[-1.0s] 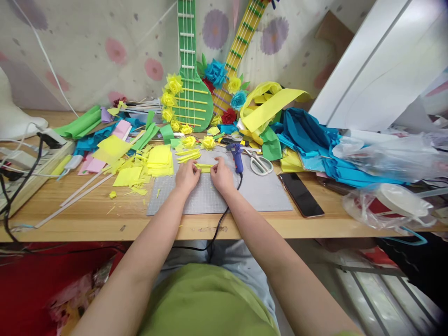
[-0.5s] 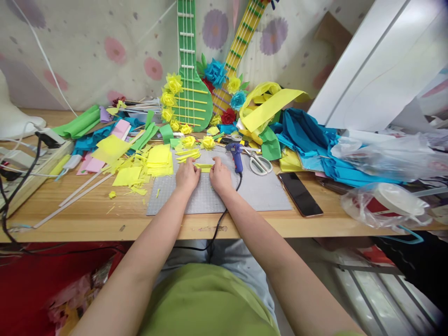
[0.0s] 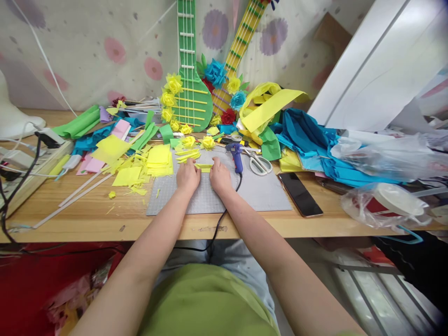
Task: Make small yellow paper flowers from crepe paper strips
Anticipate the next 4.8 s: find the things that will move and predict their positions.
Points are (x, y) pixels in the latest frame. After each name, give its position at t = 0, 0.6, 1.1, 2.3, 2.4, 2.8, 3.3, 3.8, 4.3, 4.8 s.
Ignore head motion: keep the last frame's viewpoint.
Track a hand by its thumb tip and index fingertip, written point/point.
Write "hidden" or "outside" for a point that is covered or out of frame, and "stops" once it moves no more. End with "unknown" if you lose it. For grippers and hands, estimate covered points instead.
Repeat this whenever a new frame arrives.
left hand: (198, 169)/(196, 162) (202, 170)/(203, 171) (199, 170)/(199, 169) (202, 167)/(201, 166) (202, 168)/(202, 167) (198, 170)/(202, 163) (200, 166)/(199, 162) (203, 170)/(201, 165) stops

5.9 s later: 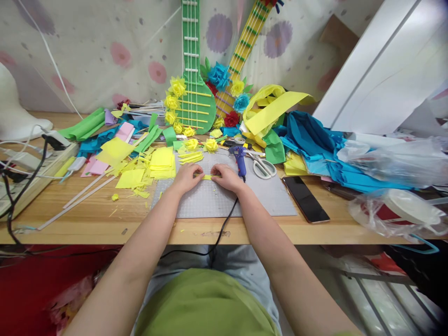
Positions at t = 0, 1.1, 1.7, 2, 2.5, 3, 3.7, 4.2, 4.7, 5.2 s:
folded yellow crepe paper strip: (207, 177) (211, 168) (210, 168) (210, 168) (211, 169) (214, 166) (212, 170) (214, 170) (209, 173) (212, 169)
left hand: (203, 175)/(203, 174) (209, 176)/(204, 172) (209, 177)/(204, 174) (210, 177)/(205, 172) (212, 175)/(207, 173) (212, 174)/(206, 169) (214, 176)/(206, 172) (215, 177)/(206, 172) (212, 171)/(207, 171) (208, 169)/(199, 177)
right hand: (213, 178)/(211, 175) (217, 163)/(220, 160) (212, 166)/(218, 159) (212, 166)/(219, 159) (211, 166)/(218, 160) (207, 168)/(215, 159) (216, 160)/(223, 158) (220, 161)/(225, 155) (211, 165)/(218, 156) (214, 162)/(223, 155)

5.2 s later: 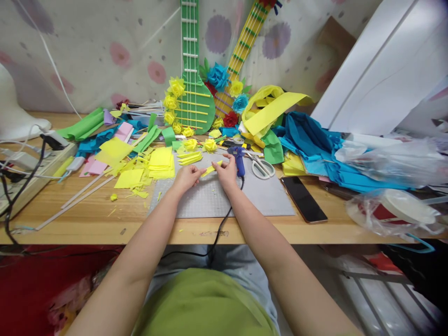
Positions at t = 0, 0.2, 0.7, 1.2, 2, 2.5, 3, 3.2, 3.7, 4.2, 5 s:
folded yellow crepe paper strip: (211, 169) (210, 169) (212, 169) (212, 169) (191, 158) stops
yellow crepe paper square: (162, 157) (162, 157) (162, 157) (162, 157) (162, 157) (162, 157) (162, 157) (163, 159) (162, 159) (202, 166) (197, 174)
left hand: (207, 169)/(198, 177) (206, 170)/(197, 179) (207, 171)/(202, 175) (198, 167)/(192, 173) (183, 151)/(180, 148) (156, 159)/(156, 153) (155, 170)/(164, 157) (157, 168)/(163, 158) (158, 160)/(157, 160) (192, 168)/(188, 169) (190, 177)/(190, 166)
right hand: (213, 162)/(222, 155) (212, 162)/(222, 156) (214, 163)/(223, 156) (217, 162)/(225, 158) (217, 159)/(222, 158) (215, 163)/(219, 161) (215, 165)/(218, 162) (214, 165)/(218, 163) (214, 166)/(217, 163) (207, 173)/(218, 149) (209, 177)/(205, 164)

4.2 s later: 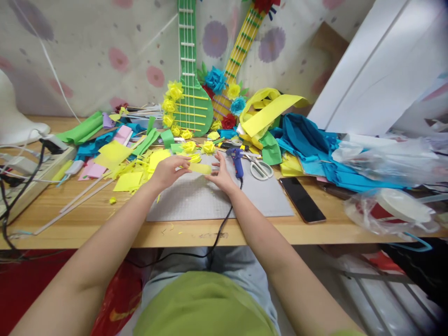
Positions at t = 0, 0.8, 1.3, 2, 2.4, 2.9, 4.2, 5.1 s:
yellow crepe paper square: (200, 168) (196, 176) stops
left hand: (191, 170)/(187, 171) (190, 179)/(189, 168) (190, 174)/(185, 165) (190, 175)/(186, 167) (191, 174)/(190, 175) (199, 178)/(191, 175) (191, 179)/(185, 174) (189, 178)/(185, 167)
right hand: (206, 175)/(217, 151) (208, 179)/(204, 166) (207, 175)/(210, 161) (208, 174)/(208, 163) (209, 173)/(210, 163) (202, 176)/(206, 164) (207, 177)/(203, 169) (207, 177)/(200, 169)

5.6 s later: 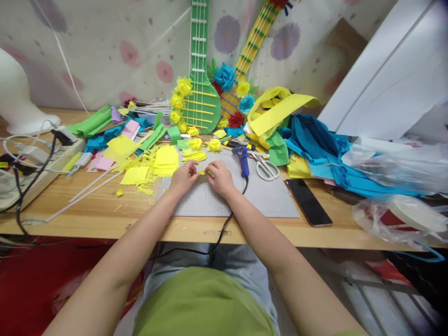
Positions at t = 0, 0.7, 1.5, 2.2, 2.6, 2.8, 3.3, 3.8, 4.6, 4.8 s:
left hand: (199, 175)/(198, 166) (197, 176)/(198, 175) (197, 176)/(197, 177) (200, 175)/(199, 174) (203, 174)/(201, 173) (202, 175)/(201, 173) (194, 175)/(199, 173) (191, 174)/(200, 172) (200, 177)/(201, 178) (202, 179)/(203, 179)
right hand: (208, 174)/(204, 173) (209, 179)/(206, 179) (207, 174)/(207, 177) (207, 174)/(207, 175) (206, 174)/(207, 171) (209, 175)/(207, 171) (216, 173)/(213, 168) (222, 171)/(219, 166) (213, 176)/(206, 172) (213, 176)/(206, 173)

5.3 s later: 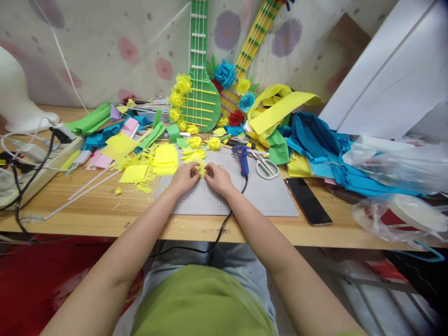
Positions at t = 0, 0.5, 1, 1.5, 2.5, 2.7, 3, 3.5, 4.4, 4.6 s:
yellow crepe paper square: (200, 167) (200, 166) (199, 165) (198, 164) (199, 168) (202, 167) (207, 166) (217, 163) (207, 166) (209, 166)
left hand: (199, 175)/(201, 166) (198, 174)/(200, 167) (199, 175)/(199, 171) (201, 175)/(199, 174) (184, 171)/(192, 167) (190, 170)/(196, 168) (197, 169)/(202, 162) (214, 171)/(217, 160) (199, 171)/(199, 159) (201, 172)/(204, 159)
right hand: (206, 175)/(204, 170) (207, 175)/(204, 171) (207, 174)/(203, 171) (204, 176)/(202, 172) (220, 169)/(216, 163) (220, 169)/(215, 163) (223, 168)/(219, 160) (221, 171)/(216, 170) (212, 173)/(210, 173) (211, 173)/(210, 173)

